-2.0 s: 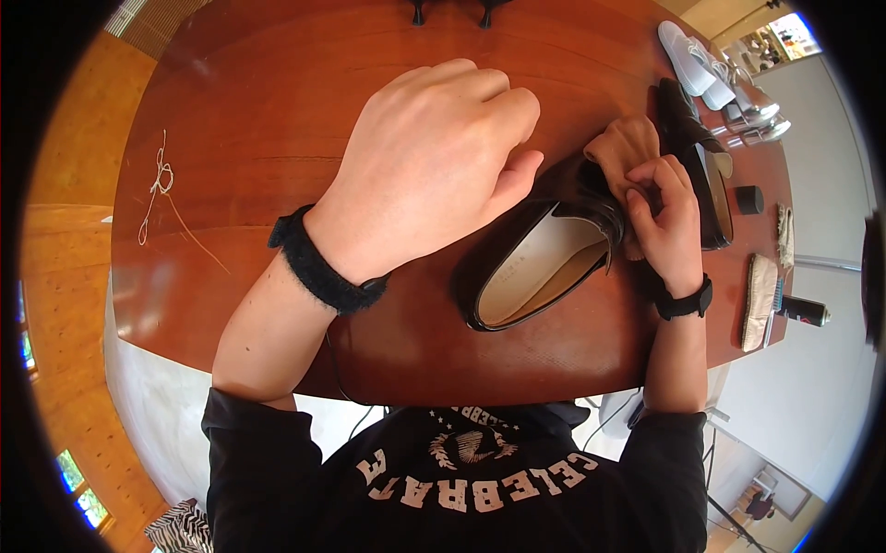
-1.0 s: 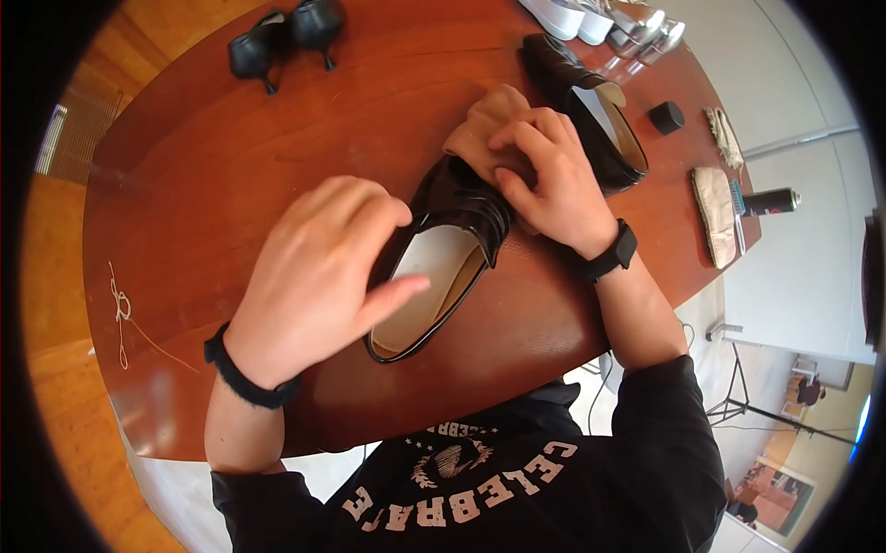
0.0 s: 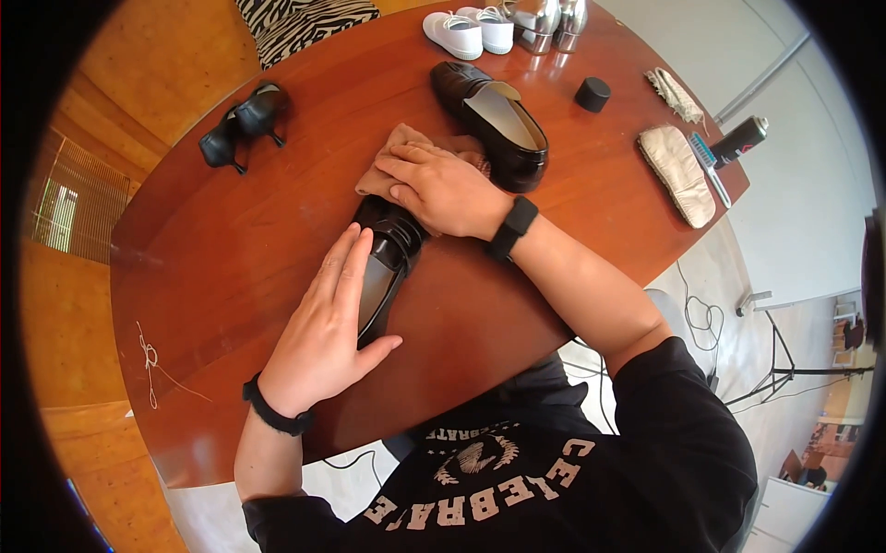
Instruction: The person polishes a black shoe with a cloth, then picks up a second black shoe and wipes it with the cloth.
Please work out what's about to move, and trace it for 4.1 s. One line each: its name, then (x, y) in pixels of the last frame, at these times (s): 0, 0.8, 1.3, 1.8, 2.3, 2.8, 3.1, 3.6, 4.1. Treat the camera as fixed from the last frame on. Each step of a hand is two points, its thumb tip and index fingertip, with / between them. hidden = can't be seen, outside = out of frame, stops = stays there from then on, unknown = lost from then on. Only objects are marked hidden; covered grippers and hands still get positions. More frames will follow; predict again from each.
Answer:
black leather loafer: (388, 256) (378, 257) (380, 256) (380, 253) (375, 215) (375, 189) (374, 200) (371, 215) (374, 209)
brown polishing cloth: (390, 166) (379, 158) (368, 162) (345, 172) (365, 179) (389, 189) (398, 178) (371, 186) (352, 173)
left hand: (387, 337)/(365, 230) (401, 313)/(352, 236) (413, 314)/(400, 284) (426, 311)/(407, 275) (372, 299)/(358, 283) (373, 261)/(352, 266) (379, 269)/(361, 259) (370, 266)/(361, 272) (371, 264)/(363, 274)
right hand: (394, 191)/(382, 161) (345, 201)/(355, 209) (340, 211)/(335, 216) (340, 209)/(329, 208) (340, 194)/(331, 202) (336, 157)/(343, 174) (350, 152)/(357, 152) (344, 168)/(353, 167) (340, 170)/(342, 170)

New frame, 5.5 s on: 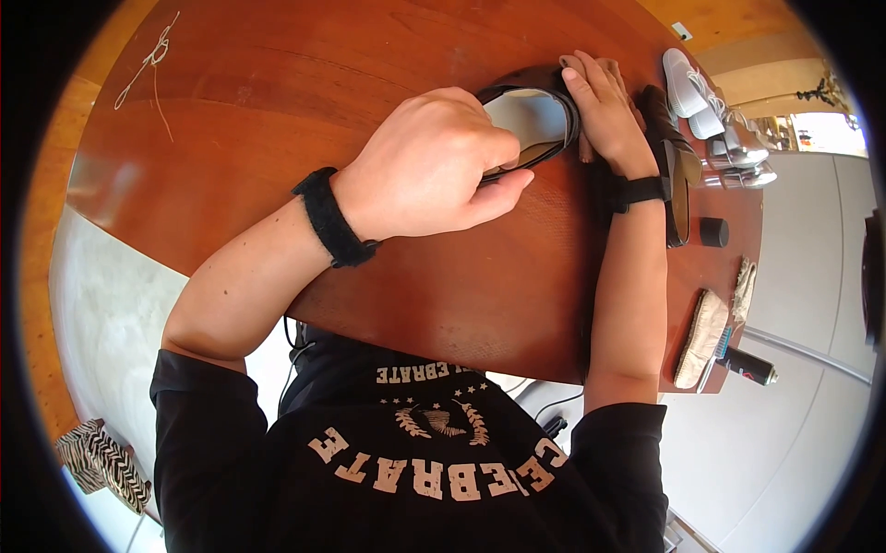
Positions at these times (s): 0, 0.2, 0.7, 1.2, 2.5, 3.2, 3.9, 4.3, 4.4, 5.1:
brown polishing cloth: (588, 118) (581, 104) (564, 79) (575, 98) (558, 77) (568, 73) (544, 69) (567, 68) stops
right hand: (563, 70)/(575, 55) (568, 68)/(565, 56) (574, 52)/(548, 59) (576, 56)/(554, 68) (561, 60)/(542, 71) (570, 72)/(556, 61) (565, 70)/(533, 65) (571, 76)/(563, 62) (571, 76)/(563, 60) (566, 73)/(555, 60)

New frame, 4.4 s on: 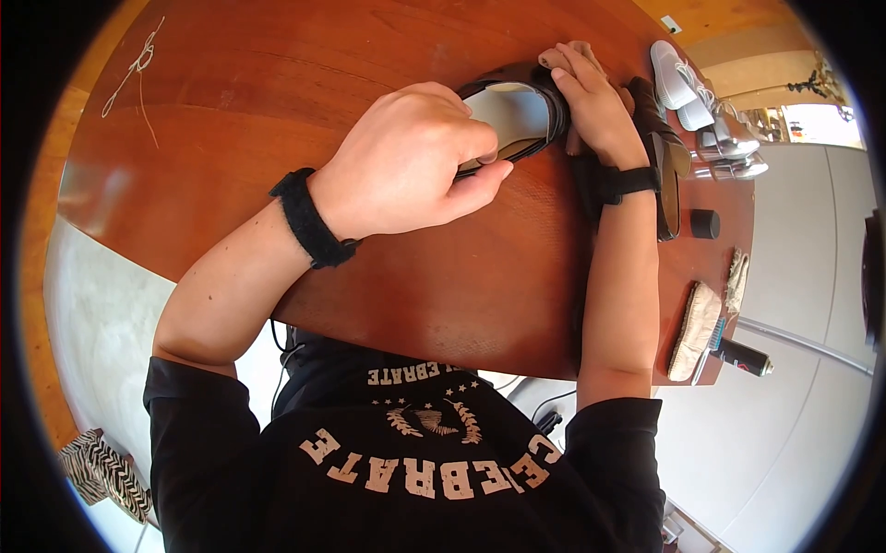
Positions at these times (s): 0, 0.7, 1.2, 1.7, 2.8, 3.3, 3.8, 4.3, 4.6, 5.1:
black leather loafer: (519, 113) (518, 113) (519, 113) (516, 113) (513, 115) (513, 112) (457, 145) (494, 153) (486, 152) (462, 155)
brown polishing cloth: (554, 64) (550, 61) (548, 64) (529, 60) (543, 72) (572, 116) (558, 176) (590, 123) (576, 133) (534, 192)
left hand: (484, 163)/(466, 167) (486, 163)/(467, 167) (482, 163)/(466, 166) (484, 162)/(464, 166) (482, 161)/(464, 165) (463, 118)/(454, 117) (465, 96)/(432, 83) (487, 124)/(483, 112) (435, 97)/(433, 112) (449, 81)/(406, 105)
right hand: (557, 70)/(548, 55) (552, 67)/(541, 55) (552, 71)/(538, 55) (540, 67)/(523, 54) (553, 75)/(540, 58) (567, 84)/(569, 64) (543, 120)/(533, 120) (609, 68)/(591, 71) (589, 79)/(566, 76) (538, 198)/(517, 163)

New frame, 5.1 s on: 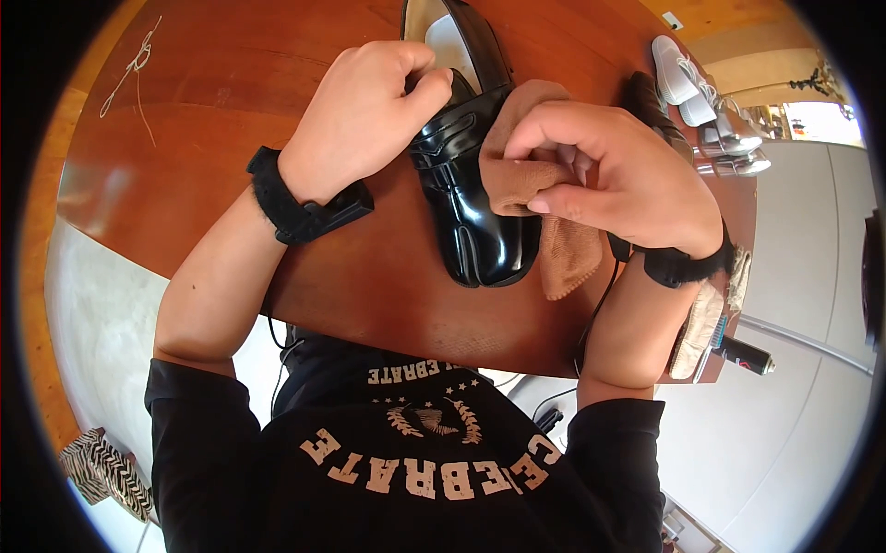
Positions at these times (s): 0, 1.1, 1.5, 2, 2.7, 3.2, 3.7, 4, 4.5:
black leather loafer: (460, 149) (443, 154) (438, 152) (443, 154) (463, 178) (446, 182) (443, 188) (431, 176) (431, 176)
brown polishing cloth: (533, 187) (512, 181) (508, 187) (491, 98) (505, 125) (497, 152) (497, 157) (488, 205) (487, 204)
left hand: (445, 74)/(402, 99) (429, 63)/(426, 86) (426, 64)/(424, 81) (404, 42)/(411, 63) (458, 80)/(465, 104) (462, 79)/(467, 106) (467, 75)/(464, 117) stops
right hand: (536, 193)/(515, 156) (531, 178)/(491, 143) (537, 187)/(488, 159) (531, 121)/(481, 77) (549, 127)/(502, 87) (533, 165)/(482, 134) (520, 160)/(479, 125) (511, 197)/(470, 170) (517, 196)/(465, 175)

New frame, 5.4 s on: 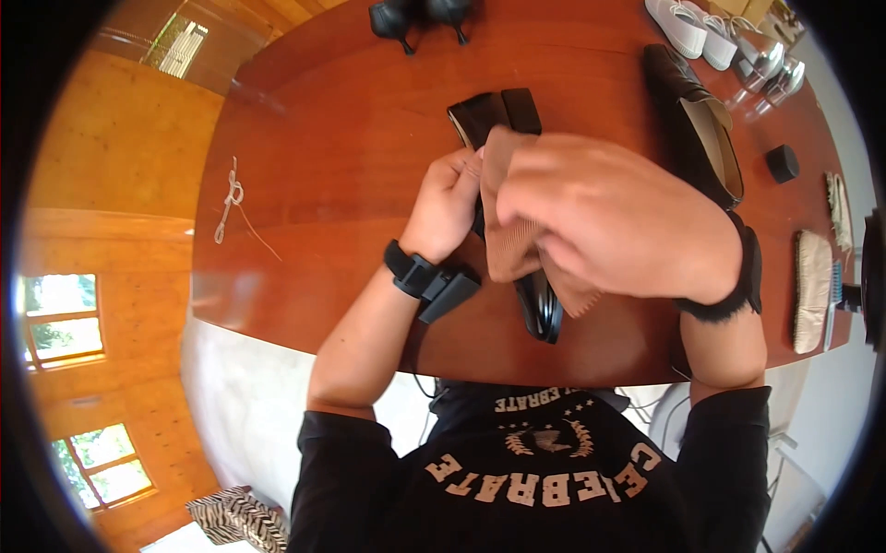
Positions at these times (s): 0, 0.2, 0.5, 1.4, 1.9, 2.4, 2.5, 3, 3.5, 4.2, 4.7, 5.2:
black leather loafer: (533, 290) (519, 260) (530, 291) (513, 245) (528, 281) (523, 260) (519, 242) (539, 241) stops
brown polishing cloth: (515, 235) (498, 210) (518, 230) (508, 191) (514, 222) (524, 206) (537, 189) (520, 154) (521, 158) (586, 159) (508, 147) (508, 154)
left hand: (482, 148)/(498, 179) (491, 149)/(508, 174) (481, 149)/(497, 181) (486, 151)/(506, 176) (479, 149)/(501, 180) (484, 149)/(495, 181) (484, 147)/(491, 184) (519, 177)/(529, 175) (521, 185)/(532, 161) (522, 172)/(527, 203) (512, 179)/(531, 178) (505, 187)/(538, 171)
right hand: (545, 237)/(547, 225) (525, 207)/(519, 197) (554, 240)/(536, 226) (548, 200)/(519, 179) (547, 218)/(533, 202) (559, 195)/(546, 181) (566, 164)/(550, 149) (556, 128)/(531, 102) (565, 171)/(541, 135) (618, 152)/(605, 127) (544, 150)/(539, 128) (539, 189)/(543, 141)

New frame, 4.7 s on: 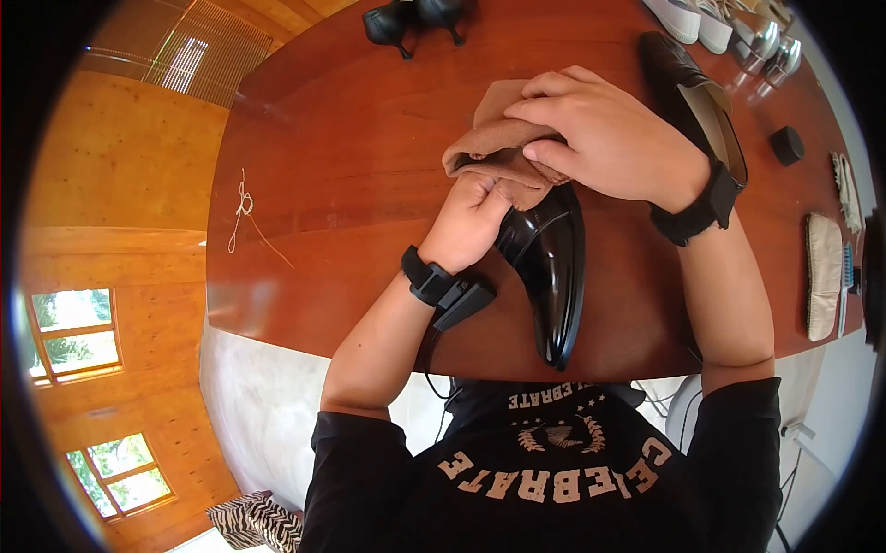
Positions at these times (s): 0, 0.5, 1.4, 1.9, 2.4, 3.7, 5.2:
brown polishing cloth: (505, 145) (506, 152) (509, 135) (508, 124) (509, 140) (510, 160) (517, 170)
left hand: (512, 176)/(531, 175) (506, 185)/(538, 167) (524, 167)/(547, 175) (521, 168)/(529, 198) (525, 171)/(545, 154) (525, 172)/(538, 147) (525, 182)/(537, 164)
right hand: (541, 146)/(535, 125) (538, 185)/(540, 137) (547, 150)/(554, 127) (545, 137)/(537, 109) (558, 152)/(548, 129) (539, 174)/(538, 142) (551, 186)/(548, 159)

